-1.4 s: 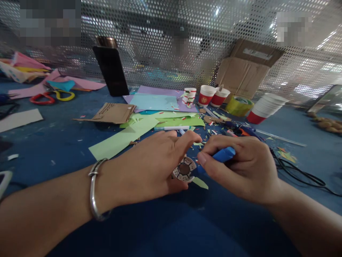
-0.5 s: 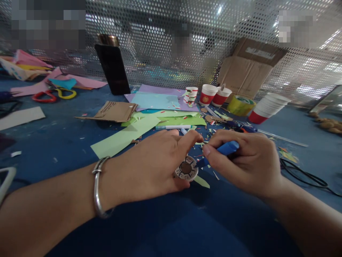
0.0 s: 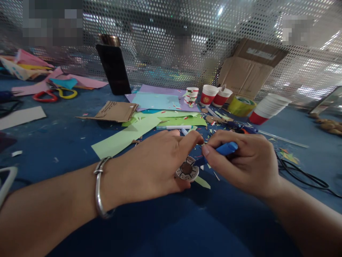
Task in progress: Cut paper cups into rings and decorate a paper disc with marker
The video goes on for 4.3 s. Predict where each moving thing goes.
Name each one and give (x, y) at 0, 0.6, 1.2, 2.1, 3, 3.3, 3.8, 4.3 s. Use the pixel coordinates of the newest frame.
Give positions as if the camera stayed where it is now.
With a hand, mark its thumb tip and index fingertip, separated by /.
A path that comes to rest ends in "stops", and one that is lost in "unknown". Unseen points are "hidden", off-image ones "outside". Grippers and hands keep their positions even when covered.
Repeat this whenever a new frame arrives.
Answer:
blue marker: (216, 154) (225, 143) (214, 157) (211, 166) (224, 155) (220, 155) (213, 154) (211, 154)
left hand: (193, 179)/(197, 151) (193, 187)/(197, 147) (195, 185)/(188, 164) (185, 148)/(179, 148) (175, 152)/(170, 134) (185, 189)/(187, 148) (183, 186)/(187, 155) (186, 185)/(186, 158)
right hand: (205, 150)/(212, 161) (211, 141)/(208, 144) (209, 160)/(198, 157) (206, 175)/(195, 161) (211, 156)/(204, 154) (204, 157)/(201, 162) (198, 155)/(196, 161) (197, 156)/(194, 161)

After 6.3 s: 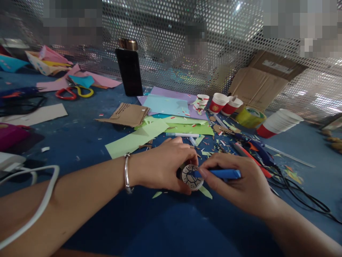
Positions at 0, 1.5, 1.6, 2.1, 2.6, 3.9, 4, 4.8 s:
decorated paper disc with green tabs: (192, 177) (192, 177) (193, 177) (192, 177) (192, 177) (192, 177) (193, 177) (191, 168)
blue marker: (218, 174) (224, 172) (221, 176) (223, 171) (222, 177) (227, 174) (231, 172) (221, 169)
left hand: (193, 196)/(195, 169) (193, 195)/(195, 168) (194, 195)/(195, 169) (194, 195)/(195, 168) (194, 196)/(195, 169) (194, 195)/(195, 168) (193, 194)/(196, 168) (187, 179)/(195, 158)
right hand: (203, 172)/(202, 178) (208, 170)/(208, 178) (206, 174)/(206, 181) (209, 170)/(209, 178) (206, 175)/(207, 183) (211, 171)/(212, 180) (214, 167)/(215, 177) (213, 169)/(204, 160)

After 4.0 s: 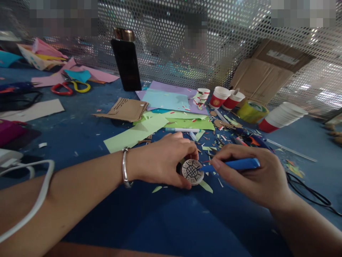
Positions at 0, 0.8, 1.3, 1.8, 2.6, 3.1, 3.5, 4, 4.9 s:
decorated paper disc with green tabs: (192, 172) (190, 161) (191, 151) (203, 146) (202, 141) (199, 139) (198, 140) (198, 140) (202, 138)
blue marker: (231, 166) (222, 164) (208, 176) stops
left hand: (193, 189)/(195, 163) (186, 174)/(195, 153) (189, 164)/(201, 135) (199, 161)/(210, 117) (207, 157)/(199, 107) (204, 140)/(194, 113) (204, 137)/(193, 115) (204, 137)/(192, 120) (204, 133)/(194, 125)
right hand: (214, 162)/(215, 171) (214, 163)/(204, 155) (219, 169)/(202, 162) (214, 159)/(211, 160) (213, 156)/(214, 162) (212, 157)/(212, 163) (209, 156)/(208, 160) (207, 150)/(206, 156) (208, 151)/(206, 157)

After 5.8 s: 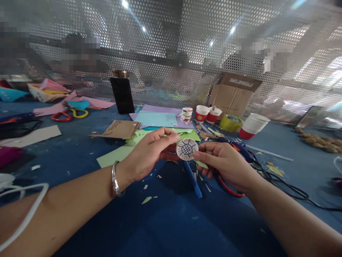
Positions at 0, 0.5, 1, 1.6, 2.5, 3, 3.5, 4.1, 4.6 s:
decorated paper disc with green tabs: (187, 149) (187, 150) (187, 150) (185, 151) (182, 156) (184, 154) (186, 150) stops
left hand: (181, 134)/(180, 139) (178, 131)/(177, 141) (181, 137)/(176, 144) (165, 118)/(165, 120) (129, 101)/(128, 100) (168, 110)/(165, 118) (183, 128)/(181, 138) (180, 135)/(177, 142) (179, 132)/(179, 140)
right hand: (191, 153)/(192, 159) (190, 153)/(193, 159) (190, 156)/(192, 159) (188, 158)/(193, 160) (186, 163)/(189, 163) (188, 160)/(190, 161) (190, 153)/(189, 155) stops

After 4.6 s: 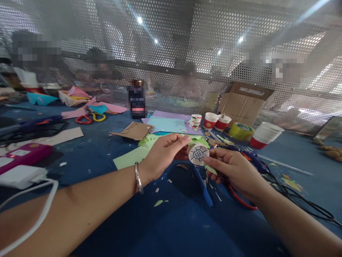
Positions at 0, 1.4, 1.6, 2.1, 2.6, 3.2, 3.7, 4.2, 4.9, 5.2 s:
decorated paper disc with green tabs: (198, 154) (192, 150) (192, 149) (183, 139) (195, 150) (203, 153) (203, 152) (211, 129) (198, 111) (186, 121)
left hand: (192, 138)/(191, 146) (197, 149)/(192, 147) (195, 147)/(191, 146) (186, 139)/(183, 138) (200, 151)/(196, 149) (206, 154)/(213, 149) (208, 157)/(212, 150) (192, 141)/(188, 135) (207, 168)/(196, 174) (214, 188)/(199, 188)
right hand: (201, 159)/(204, 162) (202, 160)/(203, 162) (202, 160)/(204, 163) (205, 154)/(206, 158) (205, 158)/(207, 150) (202, 163)/(204, 146) (203, 164)/(203, 147) (208, 133)/(212, 127) (196, 113)/(202, 112) (185, 125)/(189, 120)

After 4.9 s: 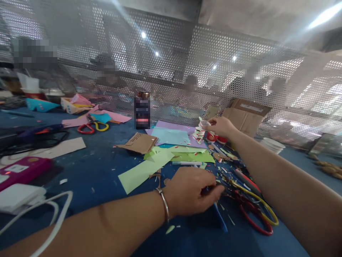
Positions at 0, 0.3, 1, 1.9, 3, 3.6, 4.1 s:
decorated paper disc with green tabs: (205, 125) (193, 134) (190, 141) (190, 141) hidden hidden hidden
red and white paper cup: (212, 136) (212, 136) (213, 134) (210, 170) (198, 153) (195, 145) (201, 146)
left hand: (224, 190)/(211, 196) (232, 213)/(215, 212) (228, 207)/(210, 206) (218, 184)/(212, 153) (201, 147)/(196, 144) (199, 149)/(188, 139) (203, 156)/(192, 136)
right hand: (203, 127)/(207, 125) (192, 138)/(195, 133) (213, 132)/(214, 130) (222, 178)/(226, 184) (238, 167)/(235, 168) (234, 185)/(242, 193) (219, 207)/(227, 213)

